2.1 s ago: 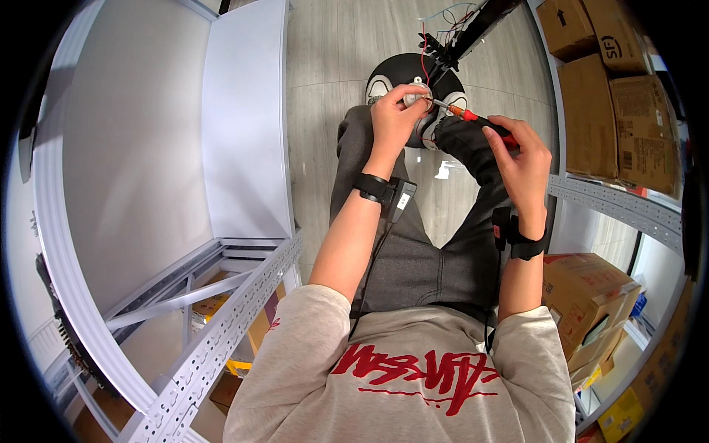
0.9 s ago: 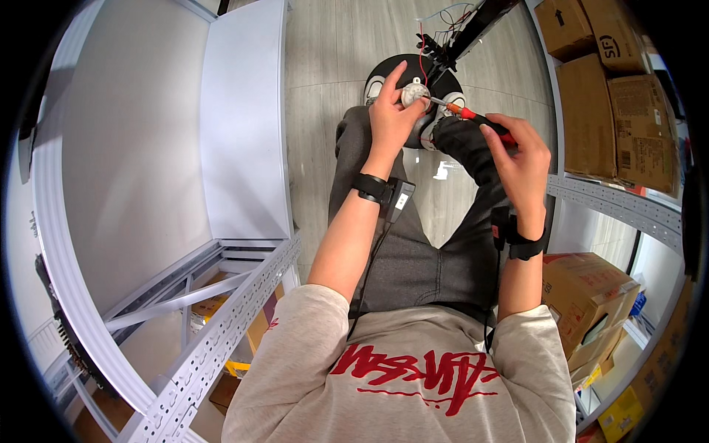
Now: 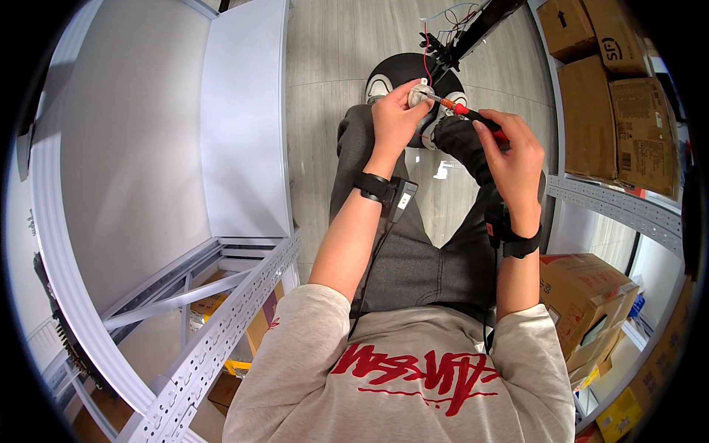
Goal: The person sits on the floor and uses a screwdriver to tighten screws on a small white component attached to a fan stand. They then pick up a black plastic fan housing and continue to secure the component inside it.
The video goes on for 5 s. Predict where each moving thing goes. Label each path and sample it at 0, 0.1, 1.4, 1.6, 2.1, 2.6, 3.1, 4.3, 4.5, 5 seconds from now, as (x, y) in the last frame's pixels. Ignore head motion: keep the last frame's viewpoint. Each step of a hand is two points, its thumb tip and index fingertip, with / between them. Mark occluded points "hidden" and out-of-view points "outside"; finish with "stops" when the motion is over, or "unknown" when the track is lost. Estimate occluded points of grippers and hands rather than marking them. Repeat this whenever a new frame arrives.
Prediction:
left hand: (431, 102)/(422, 81) (431, 101)/(422, 80) (429, 100)/(422, 79) (427, 103)/(421, 80) (425, 96)/(418, 83) (419, 94)/(413, 79) stops
right hand: (480, 125)/(486, 114) (479, 125)/(485, 114) (476, 123)/(486, 122) (475, 123)/(485, 121) (473, 131)/(483, 123) (469, 138)/(479, 124) (470, 129)/(479, 122) stops

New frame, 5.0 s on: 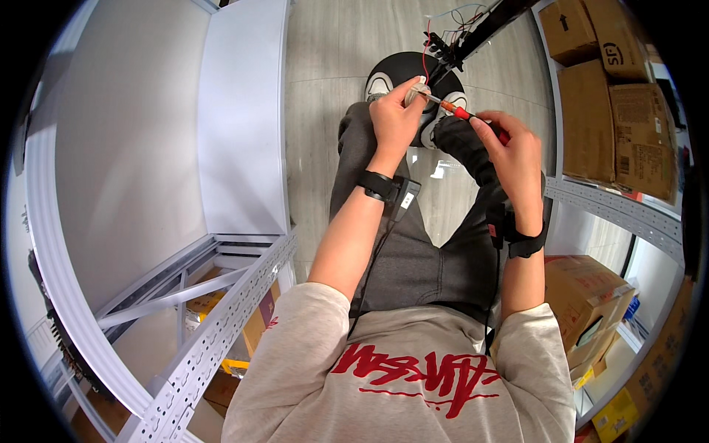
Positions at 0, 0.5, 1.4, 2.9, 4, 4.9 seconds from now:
red and black screwdriver: (462, 113) (461, 113) (462, 113) (457, 113) (483, 96) (462, 94)
left hand: (424, 92)/(418, 79) (424, 92)/(420, 79) (423, 97)/(419, 84) (425, 96)/(419, 83) (421, 83)/(422, 75) (398, 79)/(418, 77)
right hand: (475, 128)/(484, 117) (473, 124)/(483, 119) (472, 122)/(478, 116) (465, 123)/(472, 112) (488, 109)/(488, 98) (445, 104)/(445, 102)

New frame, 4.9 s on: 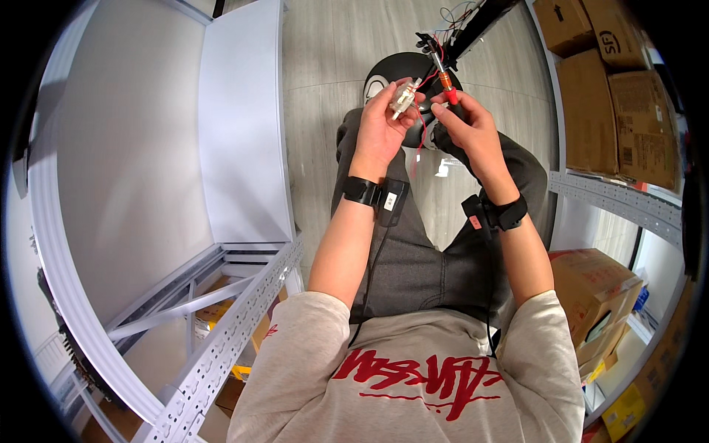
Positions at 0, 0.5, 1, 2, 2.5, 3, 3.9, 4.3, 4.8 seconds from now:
red and black screwdriver: (452, 96) (449, 92) (451, 95) (445, 104) (447, 104) (452, 105) (470, 108) stops
small white timer component with wires: (404, 99) (413, 101) (425, 105) (424, 115) (425, 114) (427, 107) (437, 109) (433, 105) (415, 97)
left hand: (388, 85)/(408, 81) (398, 89)/(412, 82) (408, 87)/(428, 86) (419, 98)/(428, 106) (422, 93)/(433, 98) (417, 96)/(426, 97) (435, 117)/(436, 95) (439, 116)/(438, 91) (425, 101)/(417, 80)
right hand: (436, 108)/(436, 105) (431, 98)/(431, 108) (440, 97)/(438, 118) (435, 102)/(437, 128) (434, 106)/(438, 127) (431, 111)/(433, 114) (444, 116)/(446, 107) (444, 111)/(444, 105) (456, 112)/(456, 103)

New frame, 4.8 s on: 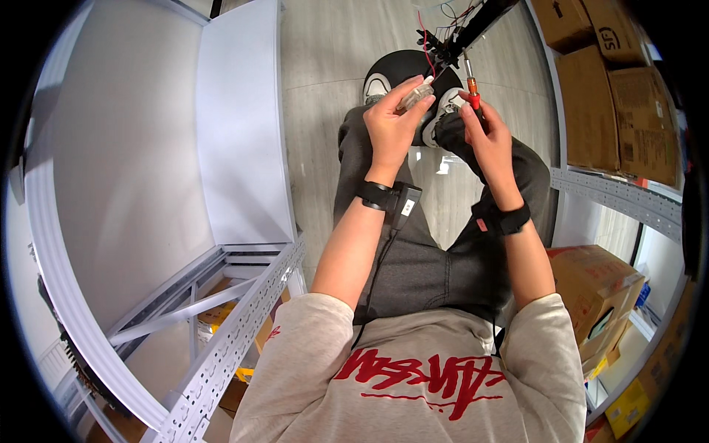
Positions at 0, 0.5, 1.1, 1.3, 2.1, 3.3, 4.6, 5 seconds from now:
red and black screwdriver: (475, 101) (449, 120) stops
small white timer component with wires: (418, 95) (397, 90) (398, 90) (397, 90) (396, 90) (397, 90) stops
left hand: (429, 99)/(420, 78) (409, 88)/(395, 74) (411, 86)/(397, 75) (410, 87)/(396, 75) (409, 87)/(397, 75) (408, 88)/(397, 75) (408, 92)/(402, 79) (409, 93)/(403, 80)
right hand: (460, 109)/(459, 101) (459, 138)/(463, 121) (458, 136)/(462, 119) (457, 136)/(461, 118) (458, 136)/(460, 119) (456, 134)/(459, 118) (461, 123)/(459, 117) (457, 123)/(460, 111)

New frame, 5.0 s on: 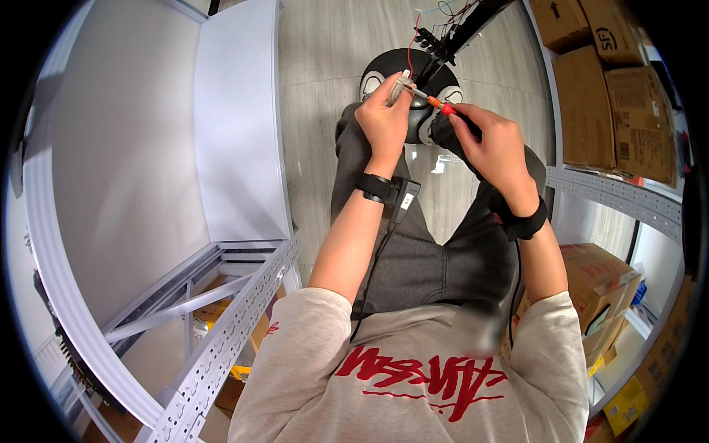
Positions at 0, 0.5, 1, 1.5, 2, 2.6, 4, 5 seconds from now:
red and black screwdriver: (446, 110) (456, 114) (451, 118) (452, 119) (449, 118) (450, 115) (470, 107) (445, 72)
left hand: (408, 88)/(402, 76) (395, 74)/(399, 69) (398, 77)/(393, 67) (404, 79)/(399, 67) (407, 82)/(397, 65) (412, 86)/(393, 66) (403, 81)/(389, 63) (409, 83)/(398, 68)
right hand: (455, 118)/(458, 106) (465, 123)/(466, 112) (462, 131)/(464, 117) (464, 133)/(466, 119) (461, 131)/(464, 118) (472, 127)/(459, 115) (477, 111)/(474, 110) (426, 80)/(428, 74)

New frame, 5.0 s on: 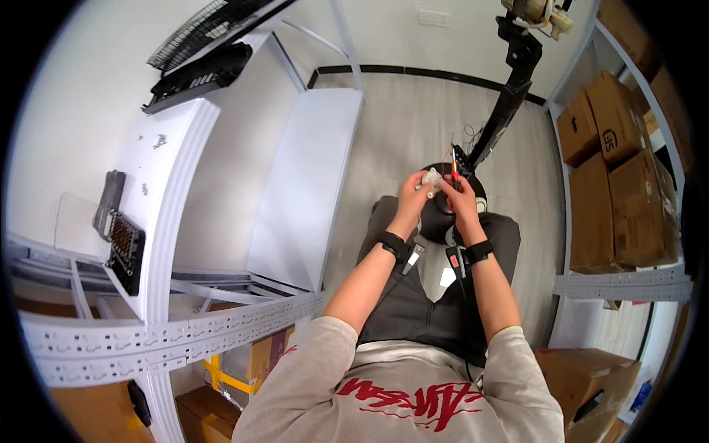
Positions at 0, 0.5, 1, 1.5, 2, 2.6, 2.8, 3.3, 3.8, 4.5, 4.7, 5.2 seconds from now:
red and black screwdriver: (455, 176) (448, 161) (441, 149) (438, 138) (443, 146) (449, 149) (456, 151) (474, 156) (472, 156) (454, 156) (451, 161) (449, 172)
small white timer component with wires: (431, 181) (426, 161) (423, 155) (419, 144) (425, 153) (431, 156) (438, 157) (458, 165) (457, 164) (435, 165) (432, 170) (432, 183)
black plastic fan housing: (199, 78) (199, 78) (199, 78) (196, 78) (193, 87) (206, 94) (233, 91) (364, 123) (387, 143) (405, 157) (414, 164) (414, 178)
left hand: (431, 182)/(427, 171) (426, 168)/(425, 157) (353, 106)/(344, 103) (194, 80)/(234, 79) (178, 100)/(205, 69) (201, 102)/(226, 71) (230, 102)/(252, 74) (357, 142)/(372, 121) (382, 178)/(398, 161) (398, 194)/(410, 178) (406, 203)/(408, 171) (409, 198)/(407, 177)
right hand: (442, 180)/(445, 177) (436, 164)/(437, 163) (424, 150)/(429, 151) (422, 137)/(427, 141) (428, 146)/(434, 149) (435, 148)/(440, 152) (442, 149)/(447, 152) (462, 158)/(464, 161) (464, 160)/(463, 161) (442, 163)/(443, 161) (438, 168)/(440, 167) (436, 181)/(439, 180)

